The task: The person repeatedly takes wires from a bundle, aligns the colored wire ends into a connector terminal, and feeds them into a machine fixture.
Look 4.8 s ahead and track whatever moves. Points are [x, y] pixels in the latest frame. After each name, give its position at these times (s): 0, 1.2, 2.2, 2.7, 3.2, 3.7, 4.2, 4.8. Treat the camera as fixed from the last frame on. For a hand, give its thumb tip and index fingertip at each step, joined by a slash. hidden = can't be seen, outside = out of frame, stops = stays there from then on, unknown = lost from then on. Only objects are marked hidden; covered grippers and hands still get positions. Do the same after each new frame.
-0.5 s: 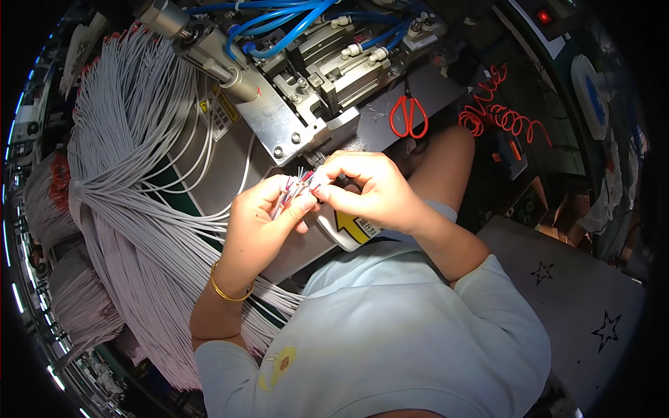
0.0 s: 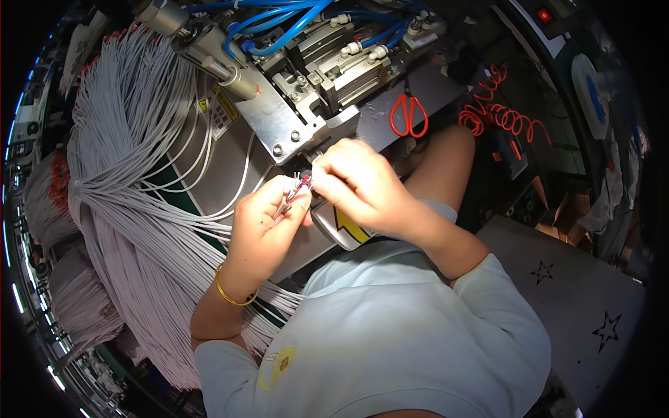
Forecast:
bunch of grey cables with colored wire ends: [294, 193] [287, 185] [293, 193] [289, 192] [292, 189] [320, 202] stops
left hand: [306, 197]/[307, 200] [298, 187]/[289, 184] [309, 196]/[312, 196] [307, 196]/[304, 201] [301, 196]/[295, 188] [320, 205]/[312, 199] stops
right hand: [318, 179]/[320, 177] [336, 162]/[341, 161] [318, 190]/[319, 182] [322, 188]/[325, 184] [339, 150]/[345, 155] [332, 154]/[340, 154] stops

